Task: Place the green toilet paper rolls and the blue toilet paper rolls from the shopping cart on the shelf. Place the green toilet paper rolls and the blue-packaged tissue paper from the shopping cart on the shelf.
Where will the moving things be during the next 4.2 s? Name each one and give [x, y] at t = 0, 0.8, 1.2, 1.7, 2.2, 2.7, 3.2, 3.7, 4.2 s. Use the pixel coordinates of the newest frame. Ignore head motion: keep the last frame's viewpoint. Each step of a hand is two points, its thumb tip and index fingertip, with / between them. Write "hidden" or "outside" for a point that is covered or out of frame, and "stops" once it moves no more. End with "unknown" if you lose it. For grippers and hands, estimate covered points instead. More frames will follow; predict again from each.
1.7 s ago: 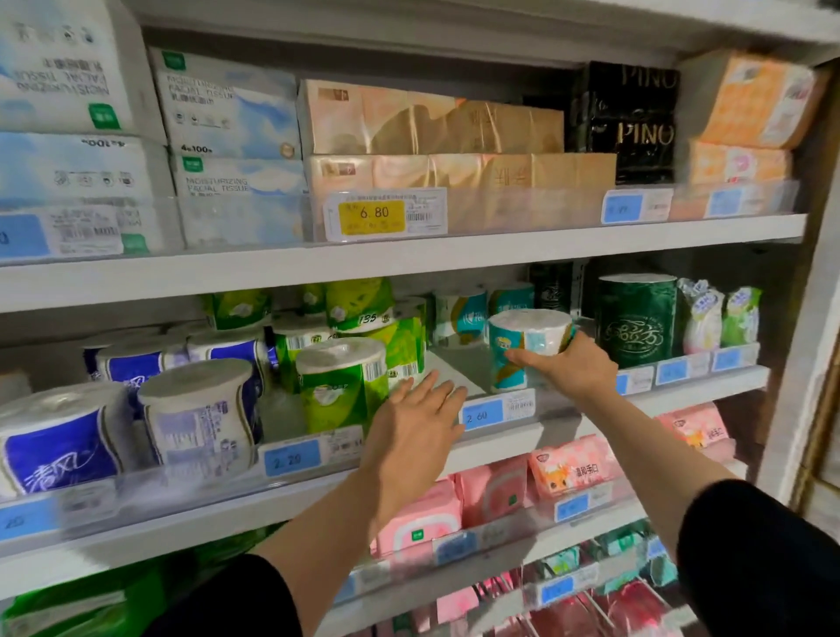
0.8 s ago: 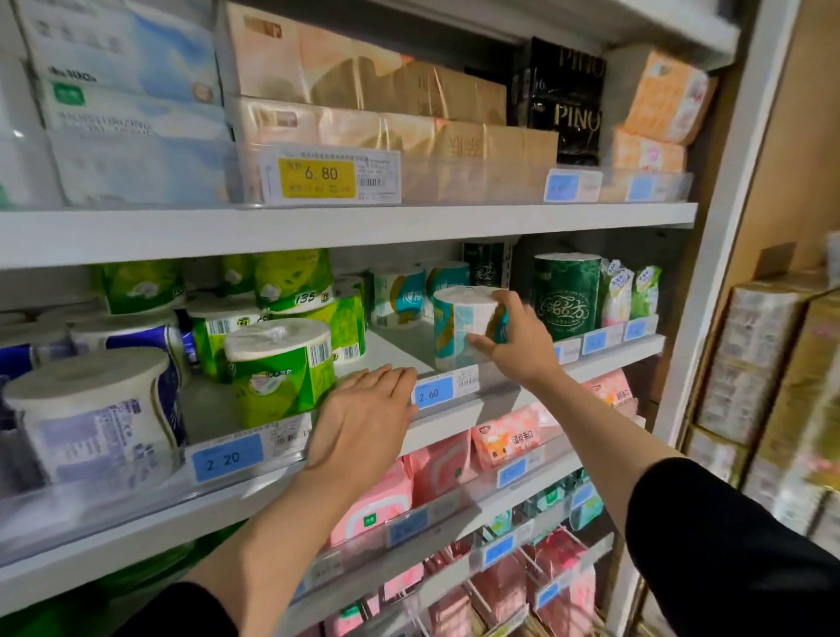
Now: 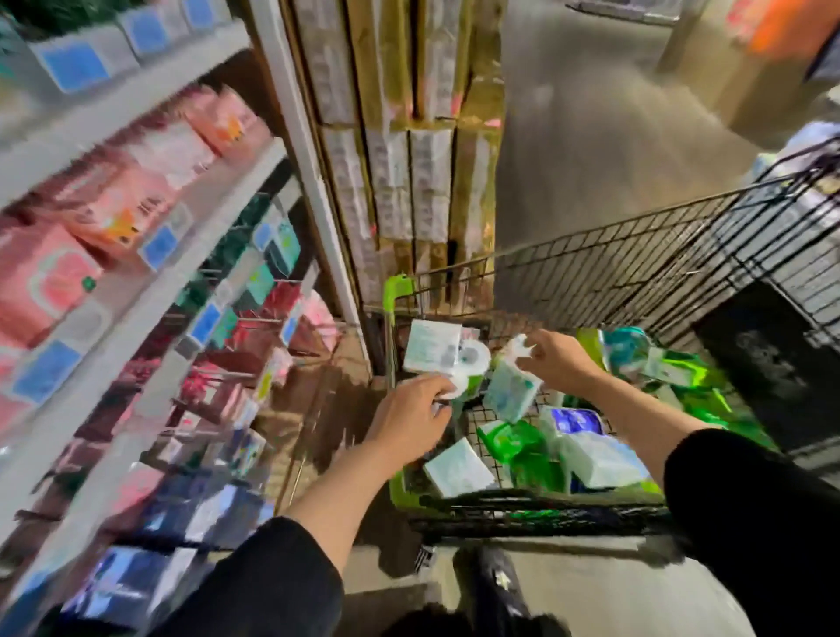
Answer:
green toilet paper roll: [471, 361] [471, 361] [466, 364] [494, 323] [506, 360] [488, 389] [444, 326] outside hidden
light blue facial tissue pack: [512, 390] [512, 390] [512, 390] [512, 390] [512, 390] [513, 379] [514, 279] outside outside
left hand: [450, 405]/[456, 385] [460, 368]/[406, 337] [464, 366]/[408, 341] [463, 374]/[409, 342] [532, 381]/[466, 344] [519, 406]/[459, 378] [482, 343]/[393, 286] unknown
right hand: [515, 363]/[528, 355] [493, 366]/[483, 347] [480, 380]/[467, 356] [494, 328]/[511, 308] [515, 344]/[506, 331] [511, 389]/[522, 376] [520, 289]/[522, 283] [105, 208]/[83, 156] outside

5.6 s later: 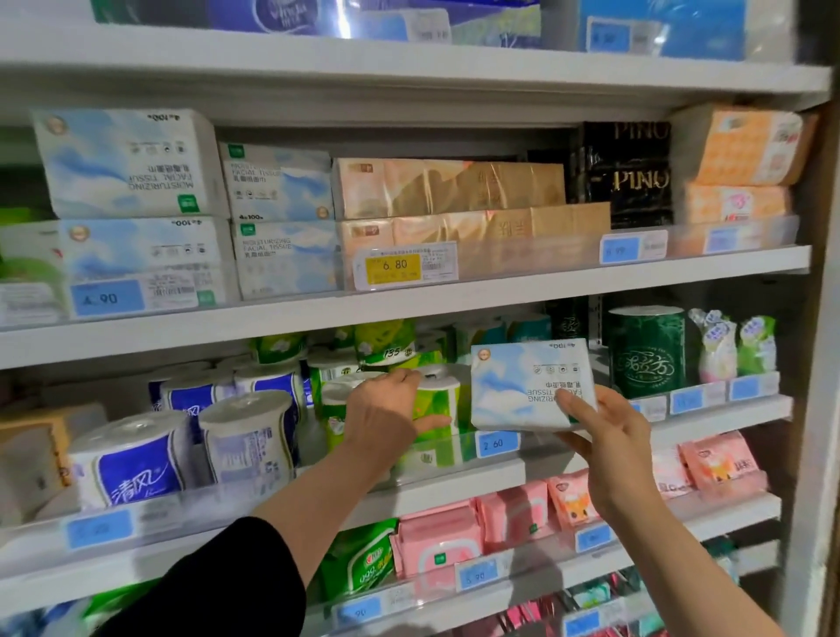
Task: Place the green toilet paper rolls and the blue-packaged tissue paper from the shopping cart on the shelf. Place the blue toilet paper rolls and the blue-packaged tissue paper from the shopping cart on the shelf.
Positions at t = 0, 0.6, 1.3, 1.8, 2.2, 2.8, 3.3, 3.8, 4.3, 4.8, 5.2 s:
light blue facial tissue pack: [532, 385] [316, 261] [220, 182] [206, 119] [221, 140] [252, 181] [260, 235] [273, 257] stops
left hand: [452, 411]/[421, 362] [268, 271]/[277, 250] [179, 176]/[179, 153] [180, 140]/[133, 84] [218, 183]/[194, 92] [141, 306]/[123, 269] [133, 308]/[120, 272] [158, 327]/[120, 274] [413, 591]/[430, 521] outside unknown
right hand: [560, 400]/[561, 388] [354, 278]/[361, 257] [263, 182]/[267, 137] [221, 153]/[255, 125] [246, 132]/[308, 47] [258, 170]/[265, 134] [253, 199]/[271, 195] [287, 207]/[294, 198] [570, 506]/[580, 474] unknown

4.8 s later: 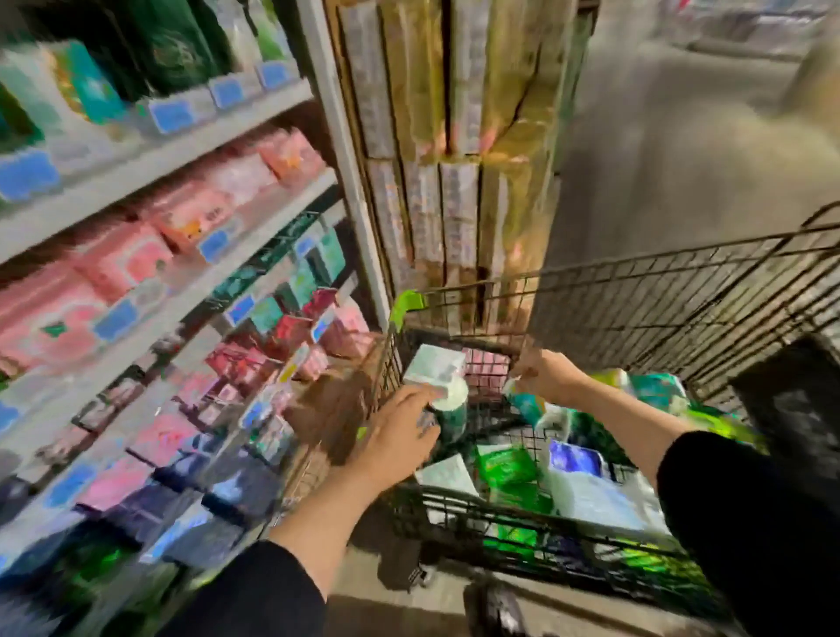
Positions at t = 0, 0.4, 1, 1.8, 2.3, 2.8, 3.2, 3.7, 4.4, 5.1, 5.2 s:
light blue facial tissue pack: [593, 503] [593, 503] [592, 502] [486, 469] [485, 420] [316, 265] outside hidden hidden hidden hidden
blue and white toilet paper roll: [575, 460] [575, 460] [575, 460] [558, 459] [545, 409] [404, 220] [23, 51] outside hidden hidden hidden
left hand: [438, 422]/[443, 395] [493, 459]/[491, 440] [570, 490]/[545, 493] [489, 464]/[467, 454] [484, 414]/[463, 415] [309, 247]/[259, 262] outside unknown
right hand: [519, 389]/[521, 386] [567, 473]/[578, 466] [578, 498]/[594, 485] [571, 476]/[539, 449] [542, 424]/[547, 395] [392, 241]/[411, 197] [6, 78]/outside outside unknown

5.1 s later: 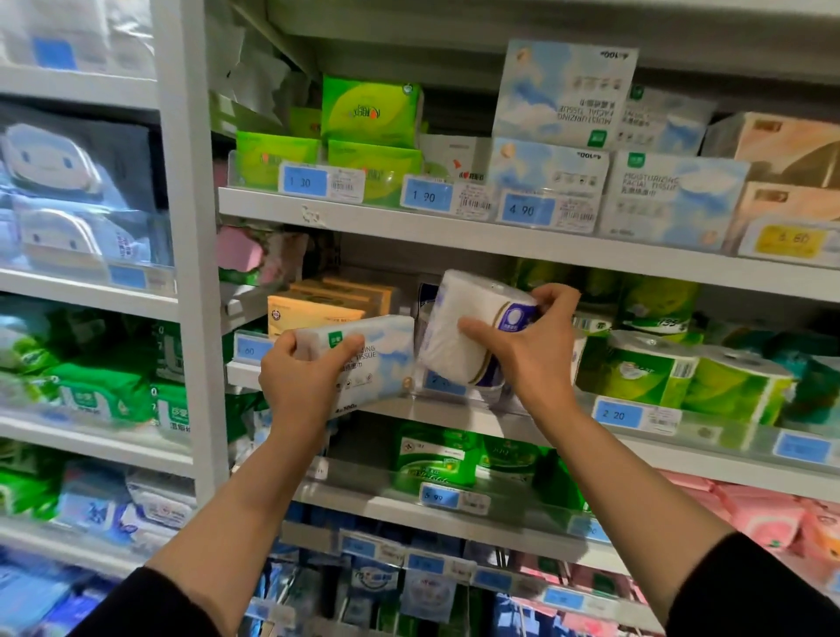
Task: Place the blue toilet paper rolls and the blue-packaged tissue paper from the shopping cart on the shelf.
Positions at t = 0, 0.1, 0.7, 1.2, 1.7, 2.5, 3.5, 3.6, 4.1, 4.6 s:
light blue facial tissue pack: [360, 363] [362, 362] [358, 375] [353, 396] [362, 407] [494, 422] outside outside [762, 73] [706, 104]
blue and white toilet paper roll: [475, 330] [466, 339] [448, 323] [447, 323] [441, 341] [443, 330] stops
left hand: [362, 340]/[331, 347] [361, 339]/[331, 347] [356, 353]/[323, 364] [353, 372]/[317, 387] [363, 384]/[324, 395] [492, 395]/[467, 394] [712, 255]/[714, 201] [658, 248]/[666, 173] [621, 245]/[616, 181] [611, 251]/[615, 184]
right hand: [463, 321]/[533, 294] [447, 330]/[515, 300] [420, 311]/[477, 284] [433, 325]/[476, 290] [432, 356]/[465, 324] [556, 378]/[540, 336] outside outside [793, 82]/[836, 24] [737, 96]/[743, 76]

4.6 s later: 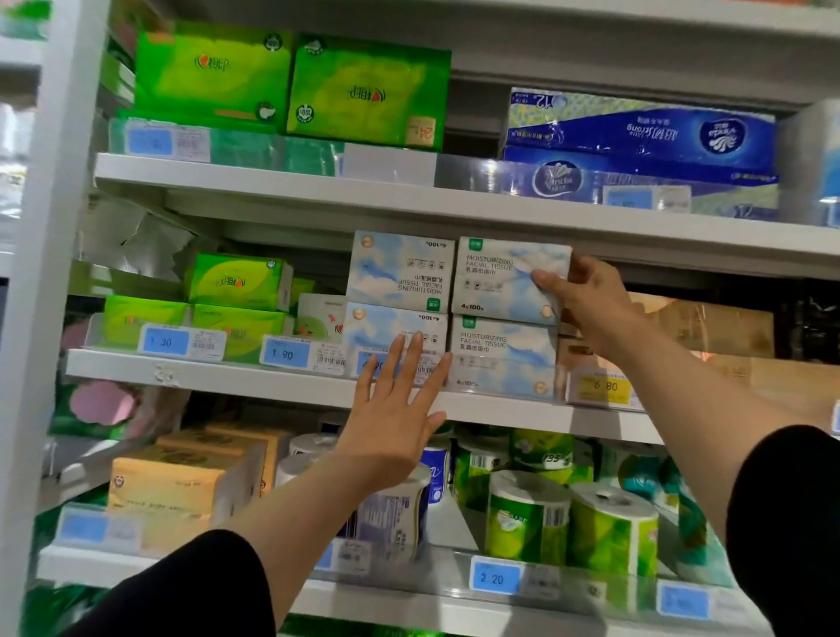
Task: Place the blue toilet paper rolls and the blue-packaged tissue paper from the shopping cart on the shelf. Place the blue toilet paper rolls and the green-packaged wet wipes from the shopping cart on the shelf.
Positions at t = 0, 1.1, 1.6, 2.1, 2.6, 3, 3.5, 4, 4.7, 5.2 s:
left hand: [443, 408]/[443, 346] outside/[670, 599] unknown
right hand: [533, 276]/[538, 260] [743, 581]/[748, 587] unknown

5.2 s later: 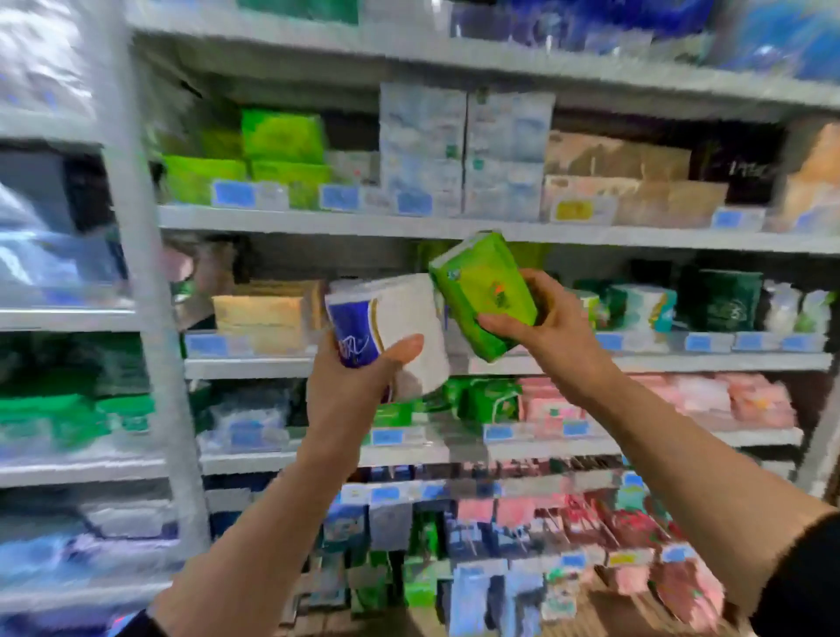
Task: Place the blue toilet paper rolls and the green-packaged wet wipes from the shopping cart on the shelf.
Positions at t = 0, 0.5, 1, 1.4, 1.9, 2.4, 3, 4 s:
blue and white toilet paper roll: [388, 336] [219, 252] [118, 176] [103, 181] [108, 184] [188, 214] [449, 340] [476, 291]
small green wipes pack: [484, 294] [331, 165] [186, 108] [184, 102] [194, 129] stops
left hand: [422, 343]/[379, 320] [257, 249]/[201, 238] [163, 168]/[96, 170] [142, 176]/[87, 182] [145, 176]/[90, 186] [237, 215]/[151, 197] [440, 395]/[407, 327] [440, 322]/[418, 289]
right hand: [481, 324]/[498, 287] [333, 186]/[354, 163] [192, 117]/[199, 78] [189, 105]/[205, 77] [196, 141]/[222, 121] [192, 171]/[207, 167] [424, 332]/[460, 295] [460, 289]/[488, 260]

